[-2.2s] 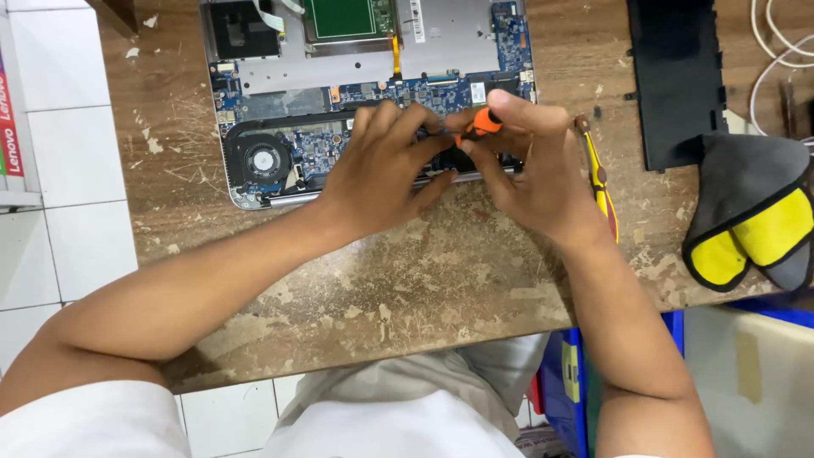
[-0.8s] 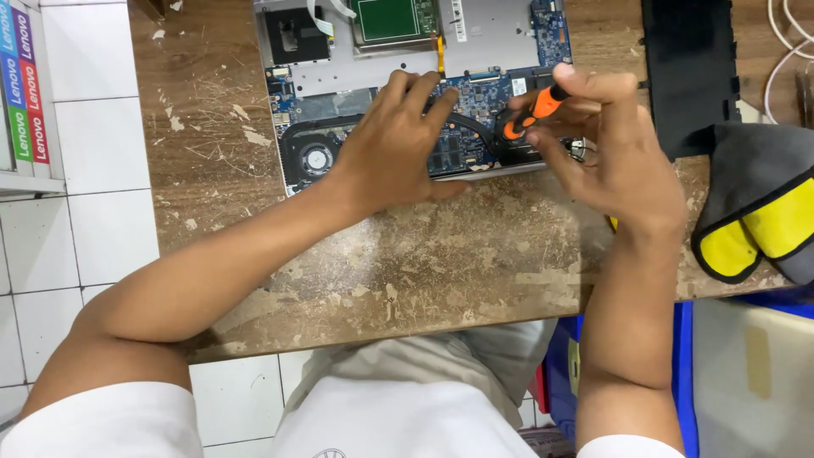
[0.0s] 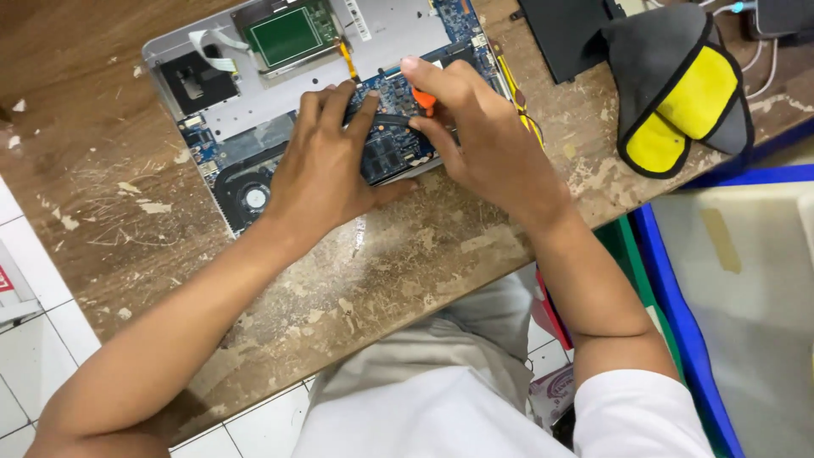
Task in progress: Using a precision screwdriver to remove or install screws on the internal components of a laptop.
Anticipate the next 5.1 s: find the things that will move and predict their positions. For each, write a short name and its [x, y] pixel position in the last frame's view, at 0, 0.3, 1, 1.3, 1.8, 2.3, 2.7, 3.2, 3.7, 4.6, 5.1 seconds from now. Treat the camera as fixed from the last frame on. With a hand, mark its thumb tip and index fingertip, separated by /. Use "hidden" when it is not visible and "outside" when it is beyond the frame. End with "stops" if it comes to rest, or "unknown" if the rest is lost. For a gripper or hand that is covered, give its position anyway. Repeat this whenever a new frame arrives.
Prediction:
orange and black precision screwdriver: [424, 98] [416, 76] [283, 69] [310, 75] [324, 90] [314, 95] [308, 100] [299, 105] [233, 113] [217, 175] [219, 186]
left hand: [409, 189]/[370, 92] [409, 199]/[364, 110] [202, 160]/[202, 146] [244, 174]/[230, 139] [250, 171]/[240, 161] [246, 172]/[243, 163] [251, 174]/[245, 173] [252, 172]/[243, 171] [221, 205]/[216, 212] [249, 220]/[211, 215] [245, 223]/[210, 213]
right hand: [415, 122]/[407, 73] [397, 107]/[405, 42] [273, 82]/[277, 19] [301, 86]/[320, 14] [310, 100]/[335, 30] [301, 106]/[329, 33] [292, 112]/[321, 38] [281, 118]/[308, 51] [239, 130]/[220, 59] [239, 196]/[183, 139] [240, 203]/[187, 155]

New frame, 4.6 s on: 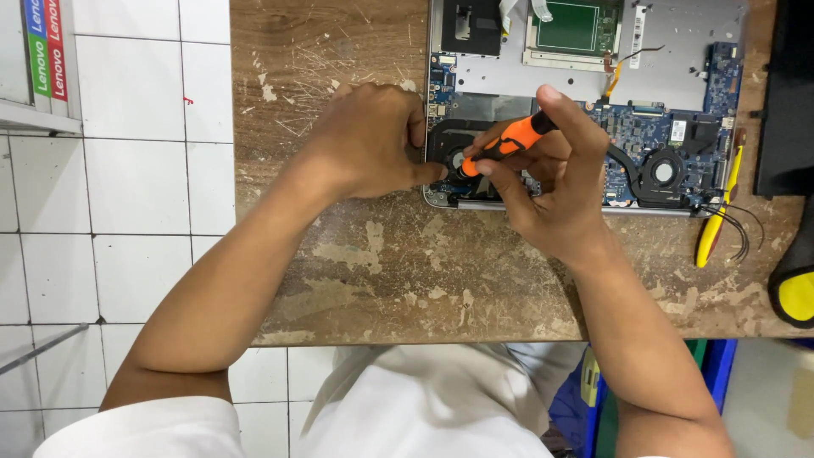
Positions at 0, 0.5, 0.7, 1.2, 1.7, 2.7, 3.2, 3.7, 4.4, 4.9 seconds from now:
orange and black precision screwdriver: [509, 141] [497, 150] [490, 155] [482, 168] [475, 169] [484, 167] [476, 168] [474, 168] [469, 171] [610, 91]
right hand: [486, 164]/[543, 101] [477, 169]/[526, 115] [474, 175]/[517, 125] [458, 190]/[498, 139] [454, 185]/[495, 142] [459, 188]/[497, 145] [454, 194]/[487, 147] [462, 187]/[480, 150] [460, 193]/[472, 151] [553, 95]/[683, 58]

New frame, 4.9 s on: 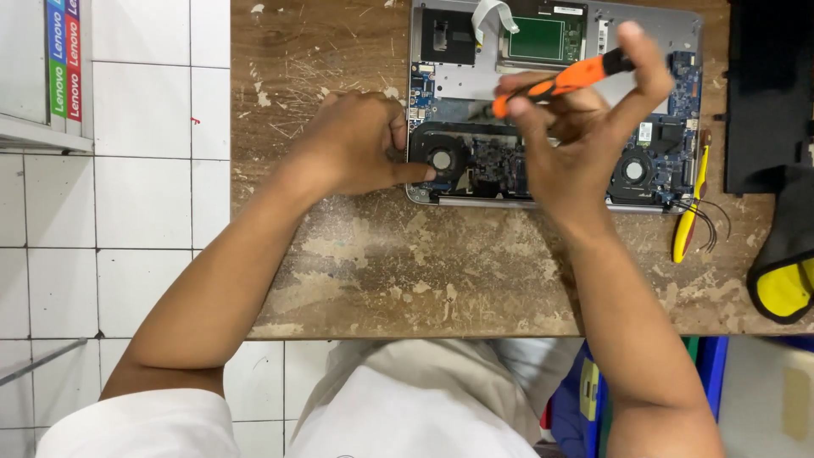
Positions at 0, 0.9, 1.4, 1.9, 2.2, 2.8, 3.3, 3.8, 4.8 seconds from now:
orange and black precision screwdriver: [556, 84] [565, 87] [570, 91] [573, 95] [573, 96] [565, 96] [547, 101] stops
left hand: [431, 181]/[398, 164] [466, 150]/[470, 123] [471, 154]/[471, 130] [465, 143]/[465, 134] [467, 140]/[462, 134] [474, 135]/[465, 128] [476, 137]/[470, 125] stops
right hand: [511, 92]/[608, 48] [537, 85]/[624, 47] [538, 91]/[629, 50] [531, 101]/[633, 57] [535, 103]/[633, 62] [547, 98]/[620, 64] [540, 103]/[586, 71] [540, 102]/[591, 71] [540, 104]/[607, 71]

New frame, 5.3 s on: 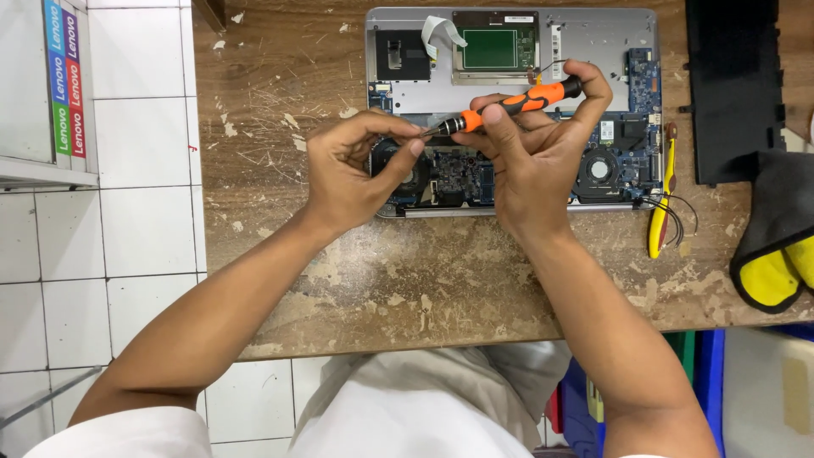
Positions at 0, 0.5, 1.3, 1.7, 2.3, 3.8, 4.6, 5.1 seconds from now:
orange and black precision screwdriver: [506, 107] [503, 106] [472, 104] [459, 112] [444, 124] [424, 133] [429, 131] [429, 136]
left hand: [418, 146]/[416, 134] [420, 144]/[414, 139] [407, 157]/[392, 153] [416, 159]/[390, 152] [414, 159]/[388, 154] [403, 165]/[384, 160] [411, 160]/[385, 160] [410, 166]/[388, 160]
right hand: [493, 110]/[561, 72] [484, 113]/[556, 71] [454, 123]/[501, 61] [446, 133]/[478, 74] [435, 142]/[459, 92] [415, 155]/[411, 95] [425, 150]/[431, 99] [407, 154]/[426, 109]

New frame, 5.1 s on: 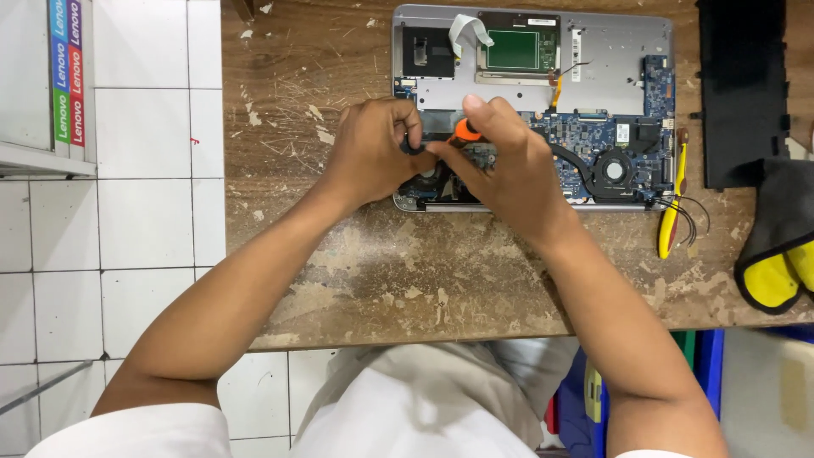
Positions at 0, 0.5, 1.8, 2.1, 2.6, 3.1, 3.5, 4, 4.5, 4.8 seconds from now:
orange and black precision screwdriver: [466, 131] [471, 120] [470, 128] [468, 128] [468, 128] [466, 126] [455, 133] [495, 118] [547, 86] [536, 86]
left hand: [436, 162]/[416, 155] [433, 158]/[415, 154] [435, 155]/[413, 158] [437, 158]/[413, 156] [438, 155]/[413, 158] [433, 161]/[408, 161] [430, 162]/[409, 162] [432, 160]/[410, 161] [449, 150]/[416, 154] [451, 152]/[415, 155]
right hand: [438, 149]/[470, 104] [456, 146]/[481, 92] [450, 153]/[478, 98] [441, 152]/[473, 101] [441, 149]/[473, 92] [446, 147]/[469, 88] [440, 152]/[447, 94] [464, 140]/[517, 72] [503, 102]/[603, 35] [508, 91]/[591, 32]

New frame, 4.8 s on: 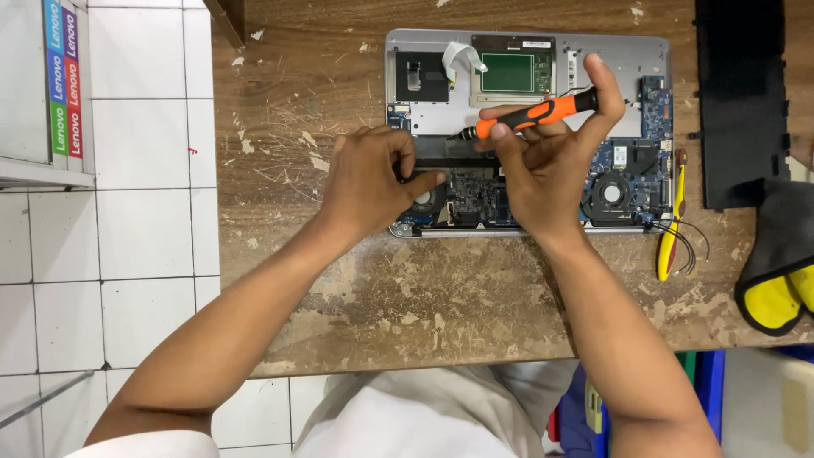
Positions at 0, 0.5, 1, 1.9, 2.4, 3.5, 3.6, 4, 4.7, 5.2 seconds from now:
orange and black precision screwdriver: [528, 117] [502, 109] [495, 100] [507, 121] [497, 134] [507, 131] [507, 130] [506, 123] [447, 134] [413, 156]
left hand: [444, 177]/[407, 181] [403, 154]/[390, 164] [407, 146]/[408, 124] [426, 164]/[425, 145] [427, 166]/[424, 152] [428, 164]/[423, 156] [428, 163]/[422, 157] [418, 173]/[418, 144] [400, 176]/[382, 169] [403, 178]/[380, 169]
right hand: [500, 120]/[582, 67] [479, 116]/[537, 79] [471, 109]/[522, 76] [486, 124]/[545, 87] [473, 142]/[530, 96] [479, 135]/[547, 96] [480, 133]/[549, 94] [477, 136]/[560, 75] [431, 154]/[470, 91] [420, 172]/[410, 132]

